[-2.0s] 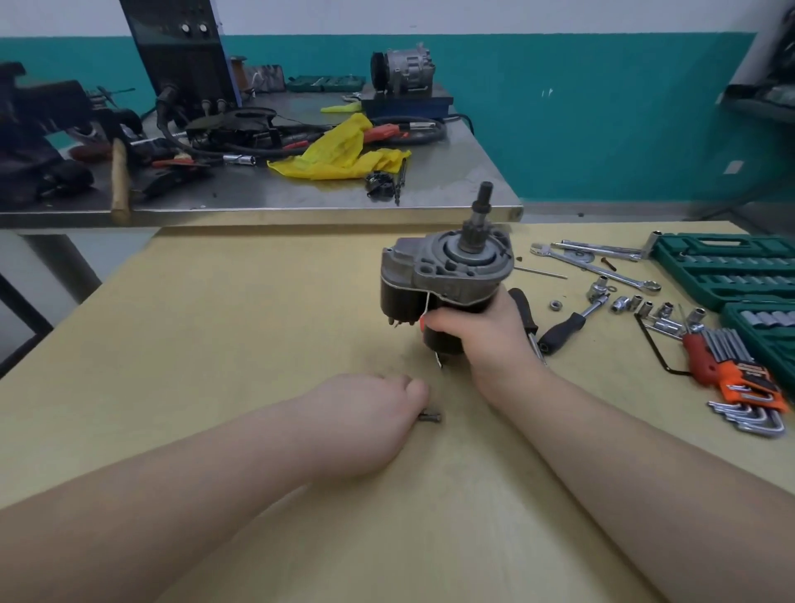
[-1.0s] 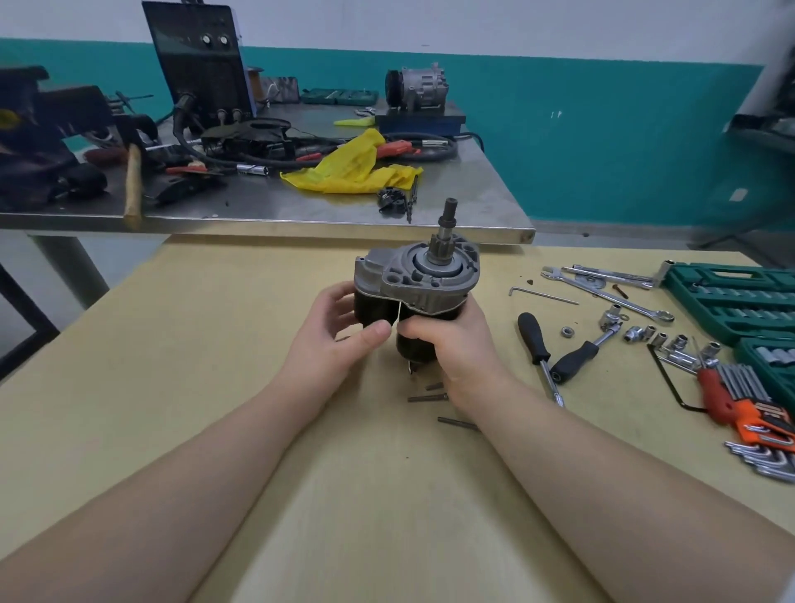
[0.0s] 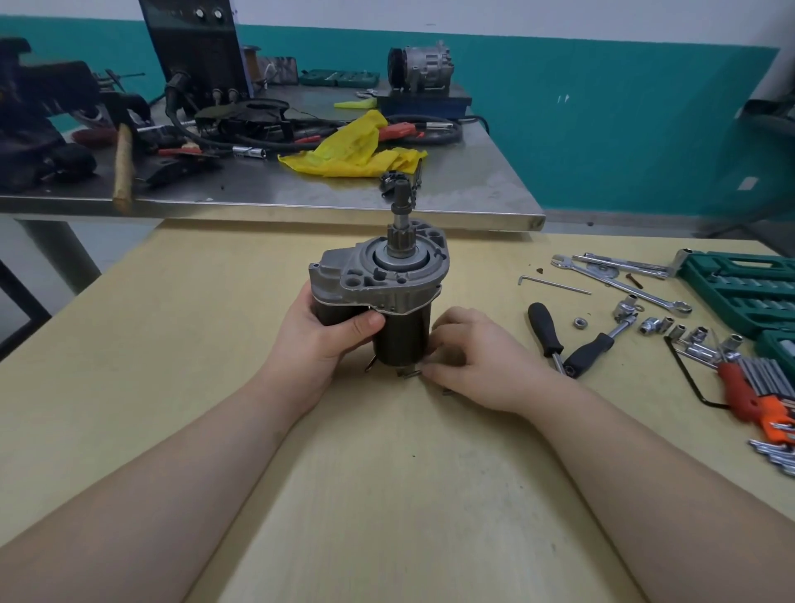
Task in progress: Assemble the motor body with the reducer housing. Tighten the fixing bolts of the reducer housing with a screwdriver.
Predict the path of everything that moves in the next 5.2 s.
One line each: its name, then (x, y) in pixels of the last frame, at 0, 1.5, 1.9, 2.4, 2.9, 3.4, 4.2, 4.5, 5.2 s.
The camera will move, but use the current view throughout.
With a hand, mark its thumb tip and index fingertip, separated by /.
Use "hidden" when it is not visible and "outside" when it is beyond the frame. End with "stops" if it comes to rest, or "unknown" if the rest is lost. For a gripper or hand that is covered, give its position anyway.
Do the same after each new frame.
long steel bolt: (420, 366) hidden (480, 318) (537, 166) (447, 250) (439, 274) (424, 284) (424, 286) (452, 286)
long steel bolt: (412, 374) (459, 357) (464, 364) stops
left hand: (382, 320)/(365, 275) (386, 330)/(359, 261) (404, 331)/(375, 259) (404, 328)/(375, 261) (407, 322)/(370, 256) (407, 322)/(369, 258) (405, 323)/(366, 263) (401, 325)/(368, 269) (414, 316)/(367, 265)
right hand: (424, 365)/(421, 349) (466, 357)/(473, 357) (468, 324)/(475, 326) (467, 205)/(467, 168) (429, 246)/(429, 218) (419, 258)/(425, 245) (421, 275)/(411, 268) (421, 275)/(408, 269) (424, 277)/(416, 266)

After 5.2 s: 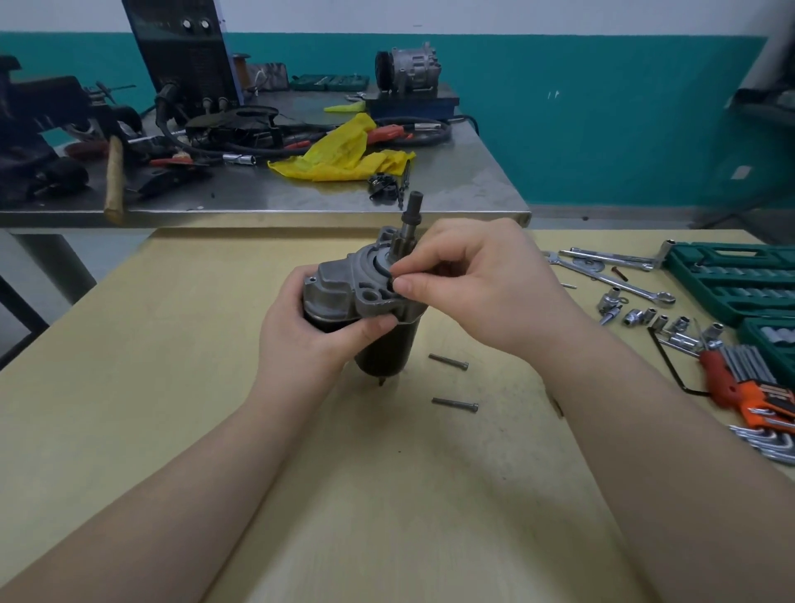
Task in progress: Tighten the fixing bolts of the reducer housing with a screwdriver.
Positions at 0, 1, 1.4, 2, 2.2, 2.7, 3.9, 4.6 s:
black-handled screwdriver: hidden (536, 342) (526, 305) (496, 130) (436, 145) (429, 160) stops
left hand: (392, 315)/(347, 268) (386, 311)/(350, 272) (386, 311)/(350, 272) (383, 317)/(325, 233) (380, 310)/(344, 258) (391, 316)/(356, 264) (387, 312)/(379, 263) (395, 330)/(387, 261)
right hand: (400, 278)/(392, 267) (554, 381)/(573, 387) (535, 339)/(534, 341) (473, 208)/(463, 189) (417, 216)/(411, 193) (404, 221)/(400, 196) (395, 202)/(396, 192) (419, 194)/(401, 182)

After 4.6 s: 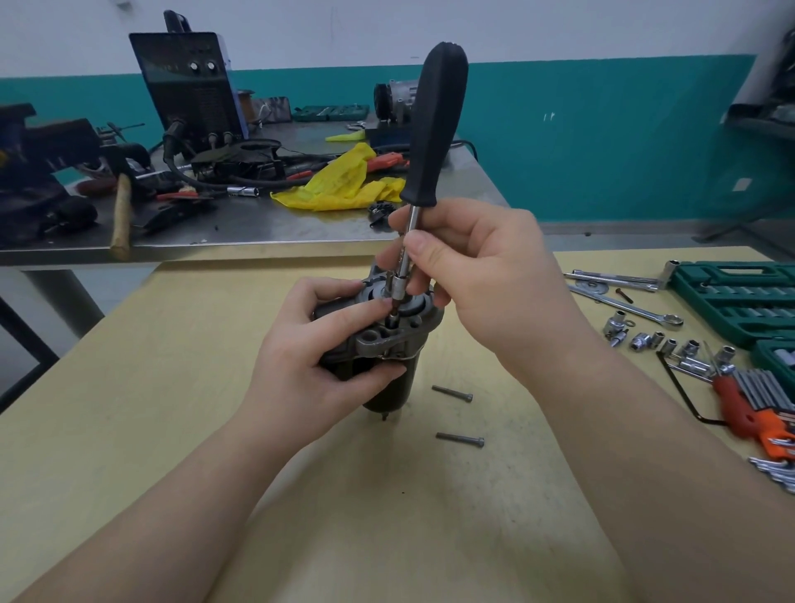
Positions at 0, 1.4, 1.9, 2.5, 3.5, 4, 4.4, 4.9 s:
black-handled screwdriver: (421, 194) (424, 195) (436, 198) (430, 195) (440, 200) (429, 196) stops
right hand: (414, 233)/(395, 222) (411, 238)/(401, 220) (412, 236)/(399, 222) (414, 239)/(402, 233) (398, 240)/(408, 245) (396, 242)/(408, 250) (403, 248)/(407, 247) (415, 229)/(399, 218)

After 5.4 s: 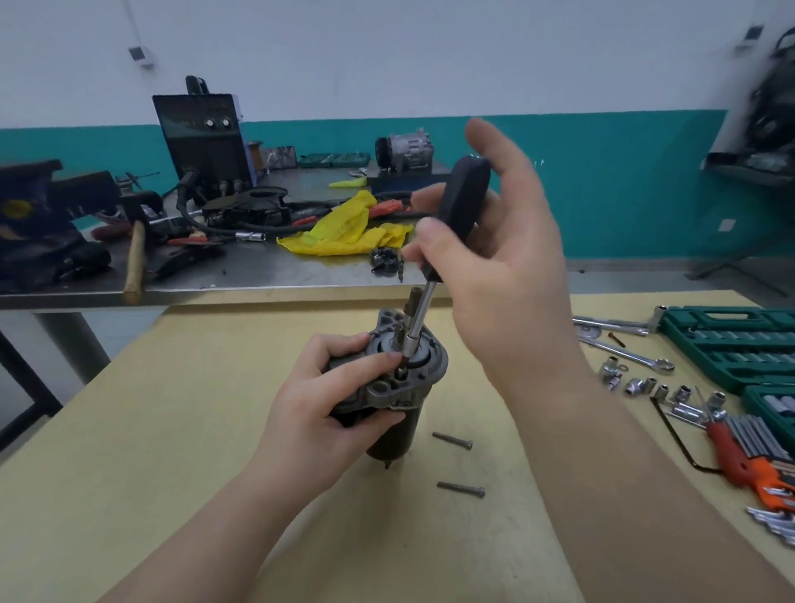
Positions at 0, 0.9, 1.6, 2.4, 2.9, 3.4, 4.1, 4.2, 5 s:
right hand: (424, 220)/(457, 140) (475, 193)/(464, 146) (448, 182)/(462, 147) (450, 190)/(459, 147) (459, 192)/(458, 150) (460, 192)/(447, 152) (454, 194)/(465, 157) (445, 191)/(470, 158) (456, 188)/(461, 155)

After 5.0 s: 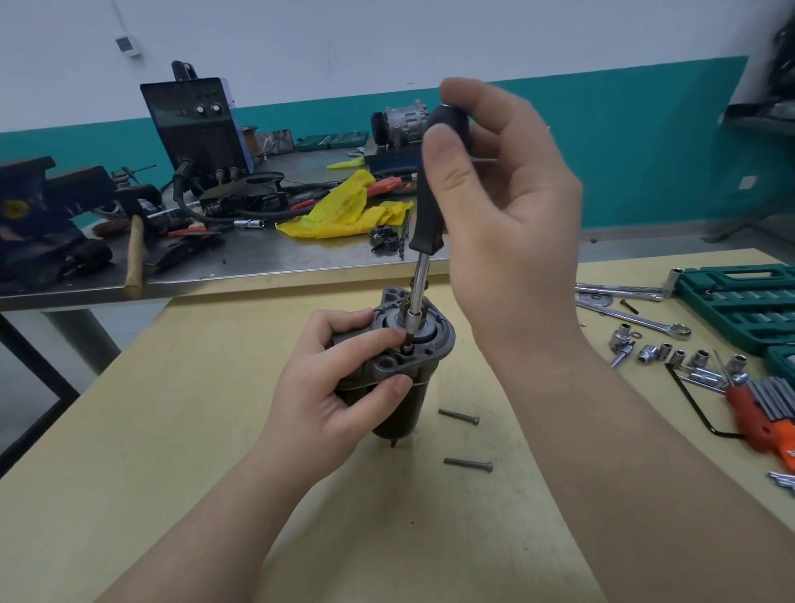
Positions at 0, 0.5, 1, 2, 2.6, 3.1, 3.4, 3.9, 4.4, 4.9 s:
right hand: (439, 144)/(444, 106) (448, 145)/(451, 108) (448, 143)/(448, 111) (430, 147)/(453, 97) (427, 143)/(455, 92) (434, 143)/(457, 102) (458, 147)/(445, 106) (453, 151)/(448, 106) (460, 152)/(449, 114) (462, 156)/(450, 112)

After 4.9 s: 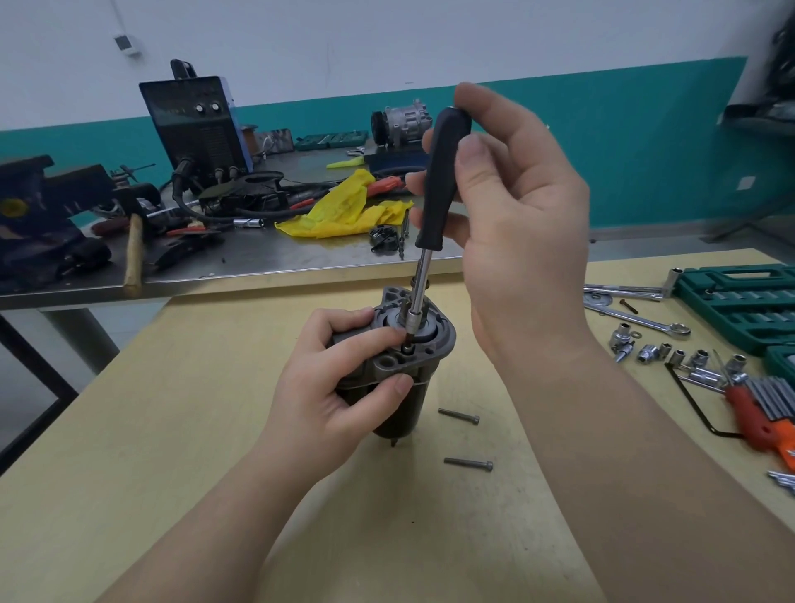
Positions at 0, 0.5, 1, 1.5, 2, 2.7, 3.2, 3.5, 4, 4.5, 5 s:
left hand: (398, 378)/(404, 334) (400, 377)/(405, 333) (398, 378)/(403, 332) (399, 377)/(405, 333) (401, 379)/(407, 335) (400, 378)/(407, 333) (400, 380)/(402, 331) (395, 372)/(403, 332) (395, 374)/(404, 330) (407, 395)/(405, 331) (405, 392)/(402, 329)
right hand: (463, 155)/(451, 111) (444, 152)/(447, 102) (462, 148)/(461, 114) (472, 151)/(454, 114) (466, 149)/(454, 116) (450, 149)/(452, 104) (451, 150)/(452, 101) (458, 150)/(445, 107) (467, 151)/(452, 116) (466, 150)/(451, 118) (473, 153)/(449, 120)

